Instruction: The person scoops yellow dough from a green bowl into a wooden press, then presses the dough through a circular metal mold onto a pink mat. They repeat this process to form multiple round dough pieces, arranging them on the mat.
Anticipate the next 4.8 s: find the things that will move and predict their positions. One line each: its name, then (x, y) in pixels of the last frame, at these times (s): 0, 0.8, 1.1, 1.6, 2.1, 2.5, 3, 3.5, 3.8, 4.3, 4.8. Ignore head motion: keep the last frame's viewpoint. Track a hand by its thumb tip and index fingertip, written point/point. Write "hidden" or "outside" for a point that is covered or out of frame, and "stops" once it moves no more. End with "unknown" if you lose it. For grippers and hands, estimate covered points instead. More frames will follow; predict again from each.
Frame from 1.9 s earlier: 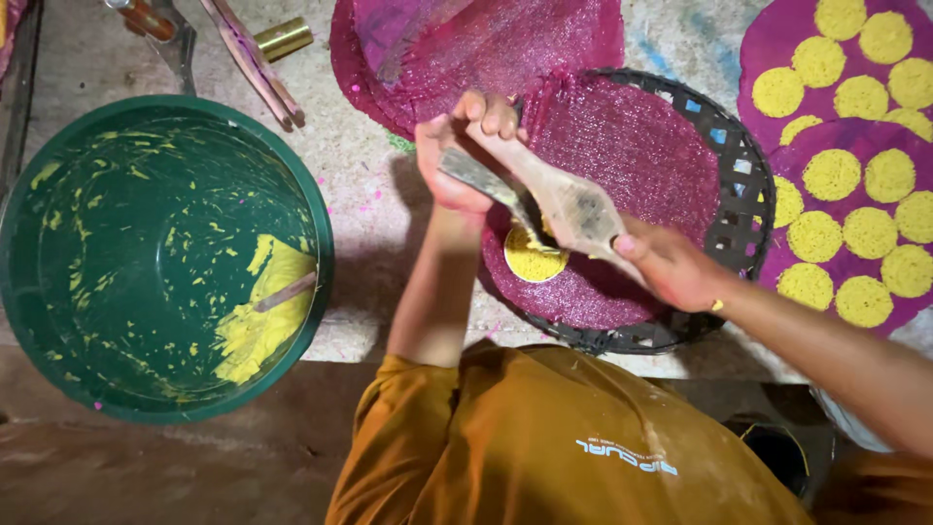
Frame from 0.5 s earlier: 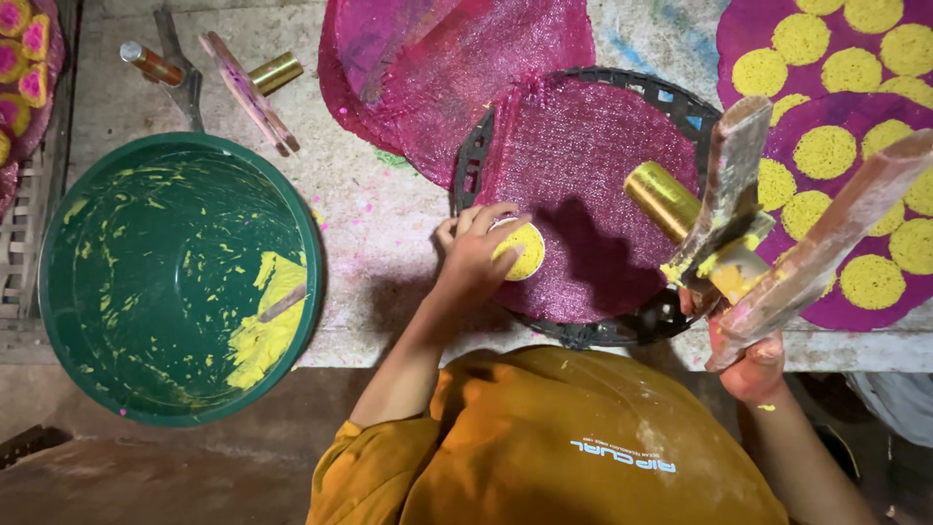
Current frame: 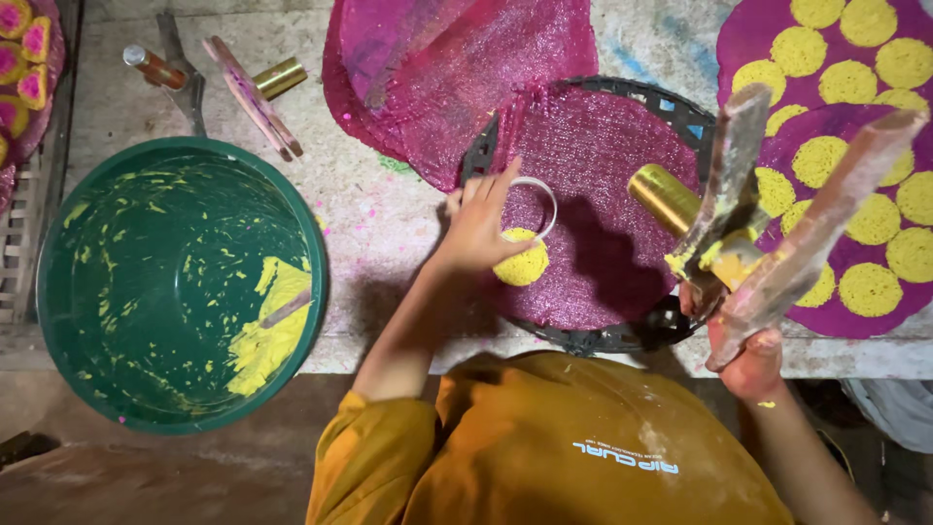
wooden press handle with plunger: (806, 245) (532, 162) (531, 165) (519, 154) (524, 144) (515, 152) (761, 195) (889, 295) (705, 497) outside (53, 378)
wooden press handle with brass cylinder: (714, 219) (505, 188) (504, 189) (497, 178) (503, 166) (486, 169) (711, 196) (830, 278) (605, 427) outside (55, 498)
white ring mold: (526, 209) (506, 197) (506, 197) (506, 197) (506, 197) (506, 197) (521, 203) (539, 148) stops
left hand: (533, 252)/(512, 164) (381, 94)/(417, 113) (393, 105)/(423, 122) (380, 83)/(414, 105) (400, 81)/(430, 98) (390, 88)/(423, 94) (543, 232)/(500, 156) (654, 266)/(653, 167) (671, 470)/(671, 434) outside/(449, 495) (112, 514)/(96, 475)
right hand: (770, 340)/(704, 286) (586, 173)/(608, 229) (574, 174)/(599, 219) (561, 173)/(584, 207) (578, 156)/(602, 193) (562, 176)/(568, 191) (783, 281)/(720, 261) (866, 403)/(828, 364) outside/(795, 435) outside (45, 401)/outside

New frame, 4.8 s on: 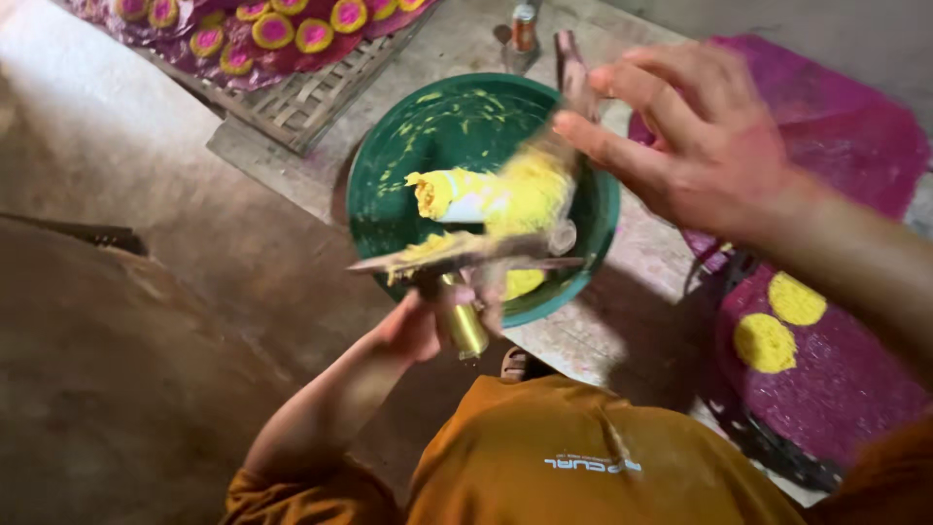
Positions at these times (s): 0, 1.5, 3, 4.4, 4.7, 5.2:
wooden press handle with plunger: (532, 182) (432, 152) (402, 111) (437, 84) (431, 100) (457, 139)
wooden press handle with brass cylinder: (452, 262) (386, 264) (375, 209) (406, 192) (394, 199) (401, 233)
wooden spatula: (551, 262) (552, 252) (482, 214) (501, 197) (516, 221) (521, 211)
left hand: (479, 302)/(483, 267) (425, 238)/(402, 184) (423, 208)/(411, 175) (437, 198)/(396, 125) (424, 186)/(399, 144) (448, 219)/(432, 174)
right hand: (613, 192)/(600, 157) (567, 252)/(544, 244) (516, 244)/(513, 262) (515, 219)/(504, 187) (537, 234)/(518, 214) (518, 204)/(517, 199)

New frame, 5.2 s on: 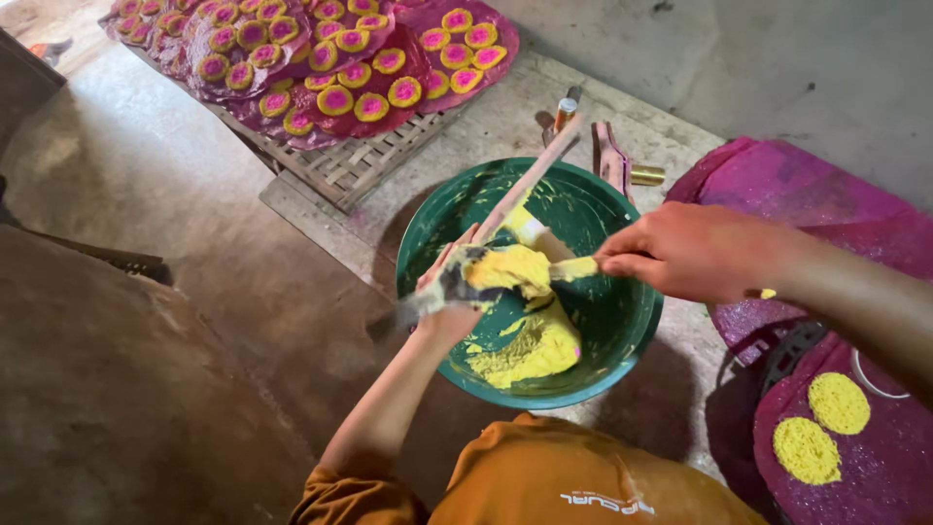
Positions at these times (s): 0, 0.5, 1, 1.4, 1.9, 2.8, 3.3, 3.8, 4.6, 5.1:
wooden press handle with plunger: (518, 197) (524, 221) (527, 217) (554, 227) (491, 133) (411, 98) (931, 310) outside outside outside
wooden press handle with brass cylinder: (455, 284) (457, 289) (459, 288) (481, 292) (446, 228) (404, 184) (715, 362) outside outside outside
wooden spatula: (569, 268) (549, 290) (542, 288) (535, 295) (506, 277) (538, 259) (548, 317) stops
black woven tray: (845, 423) (845, 423) (845, 423) (845, 423) (845, 423) (845, 423) (845, 423) (845, 423) (923, 457) outside
pink mesh mat: (853, 430) (853, 430) (853, 430) (853, 430) (853, 430) (853, 430) (853, 430) (853, 430) (854, 430) (930, 434)
left hand: (503, 273)/(491, 229) (502, 298)/(497, 250) (496, 294)/(493, 243) (508, 290)/(512, 239) (492, 231)/(476, 192) (453, 193)/(420, 158) (724, 404)/(747, 366) outside (800, 320)/(805, 306) (836, 396)/(844, 363)
right hand: (589, 266)/(583, 261) (626, 308)/(610, 295) (622, 307)/(613, 301) (586, 315)/(569, 291) (569, 304)/(552, 265) (588, 297)/(569, 262) outside outside outside outside

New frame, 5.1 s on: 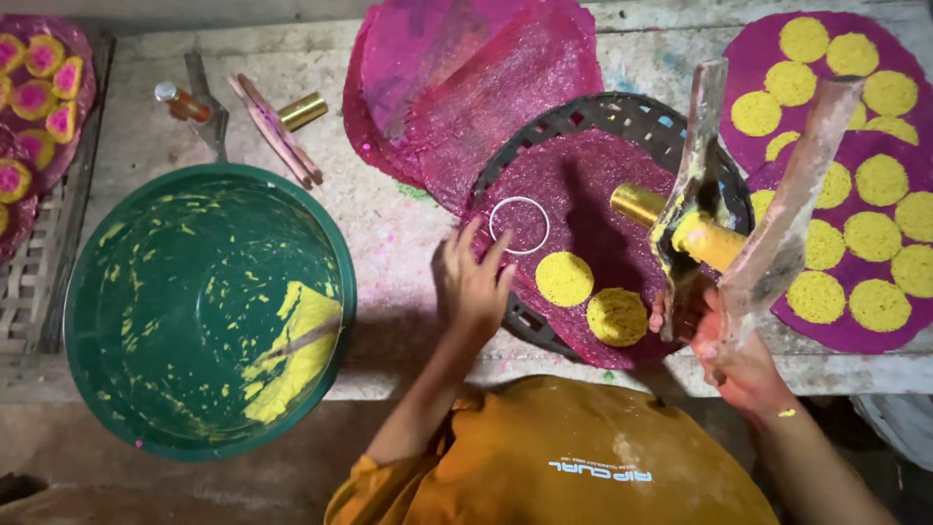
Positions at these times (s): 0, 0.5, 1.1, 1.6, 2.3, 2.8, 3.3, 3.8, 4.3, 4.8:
wooden press handle with plunger: (777, 241) (624, 233) (555, 186) (536, 196) (542, 195) (530, 185) (660, 167) (734, 168) (561, 150) (551, 147)
wooden press handle with brass cylinder: (688, 216) (557, 249) (521, 224) (510, 225) (517, 222) (499, 199) (595, 171) (672, 170) (539, 180) (524, 169)
white ring mold: (519, 226) (519, 226) (519, 226) (519, 226) (519, 226) (519, 226) (512, 235) (533, 185) stops
left hand: (509, 269)/(498, 238) (491, 208)/(497, 168) (419, 153)/(429, 129) (427, 156)/(430, 149) (429, 144)/(442, 140) (421, 130)/(436, 125) (509, 271)/(519, 192) (536, 215)/(531, 138) (420, 92)/(462, 104) (433, 105)/(459, 122)
right hand: (704, 349)/(690, 294) (669, 306)/(610, 301) (607, 195)/(599, 247) (575, 206)/(592, 266) (582, 205)/(601, 262) (575, 205)/(581, 236) (670, 229)/(632, 225) (752, 240)/(688, 236) (612, 164)/(622, 218) (588, 152)/(617, 189)

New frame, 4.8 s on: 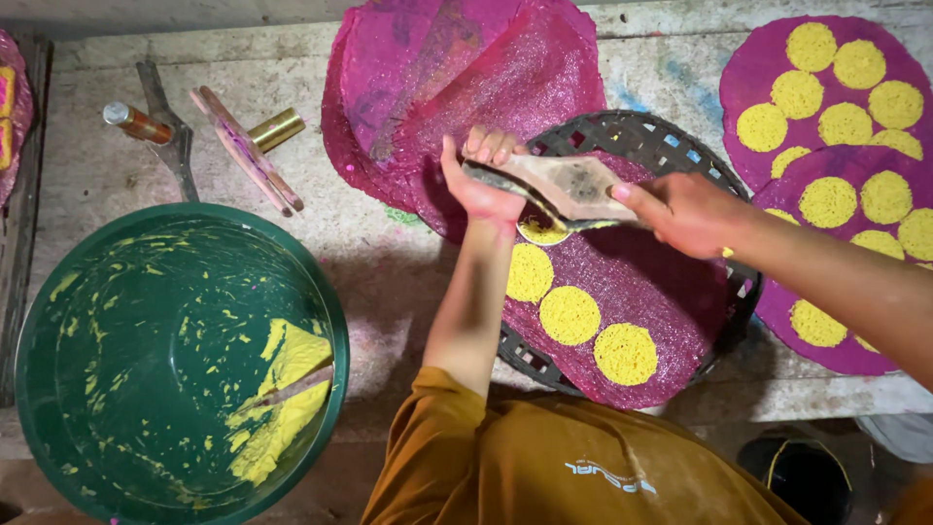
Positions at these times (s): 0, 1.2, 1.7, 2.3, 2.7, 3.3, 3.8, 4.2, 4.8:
wooden press handle with plunger: (571, 184) (554, 180) (712, 213) (877, 356) outside outside outside outside outside
wooden press handle with brass cylinder: (542, 207) (530, 196) (658, 208) (833, 338) outside outside outside outside outside
white ring mold: (544, 219) (544, 219) (551, 220) (585, 202) (594, 184) stops
wooden spatula: (294, 388) (294, 388) (294, 388) (294, 388) (294, 388) (294, 388) (294, 388) (276, 359) (306, 433)
left hand: (441, 136)/(470, 156) (438, 112)/(469, 129) (574, 255)/(540, 186) (663, 304)/(665, 195) outside/(628, 504) outside outside outside outside
right hand: (615, 192)/(642, 226) (604, 187)/(611, 202) (773, 279)/(712, 262) (860, 440)/(819, 422) outside outside (145, 513)/(92, 483) (230, 420)/(237, 407) (271, 510)/(258, 503)

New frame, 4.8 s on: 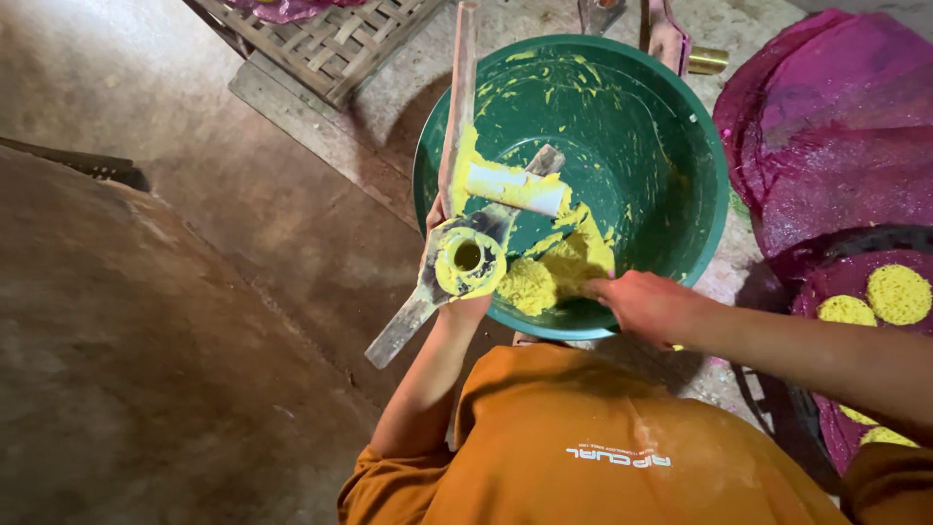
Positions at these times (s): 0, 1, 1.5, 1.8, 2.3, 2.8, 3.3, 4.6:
wooden press handle with plunger: (464, 153) (618, 159) (614, 160) (544, 133) (598, 149) (628, 139) (518, 63) outside
wooden press handle with brass cylinder: (466, 258) (536, 240) (532, 240) (486, 239) (524, 238) (529, 225) (482, 180) (766, 346)
wooden spatula: (571, 287) (589, 234) (574, 246) (598, 236) (584, 240) (576, 235) (549, 221) hidden
left hand: (495, 223)/(460, 188) (579, 262)/(574, 189) (556, 267)/(559, 188) (530, 235)/(523, 176) (556, 239)/(545, 175) (570, 239)/(568, 167) (521, 173)/(500, 131) (787, 398)/(819, 350)
right hand: (625, 308)/(592, 298) (666, 253)/(639, 229) (653, 278)/(629, 249) (744, 289)/(691, 240) (657, 262)/(641, 239) (655, 249)/(649, 235) (601, 262)/(588, 219) outside

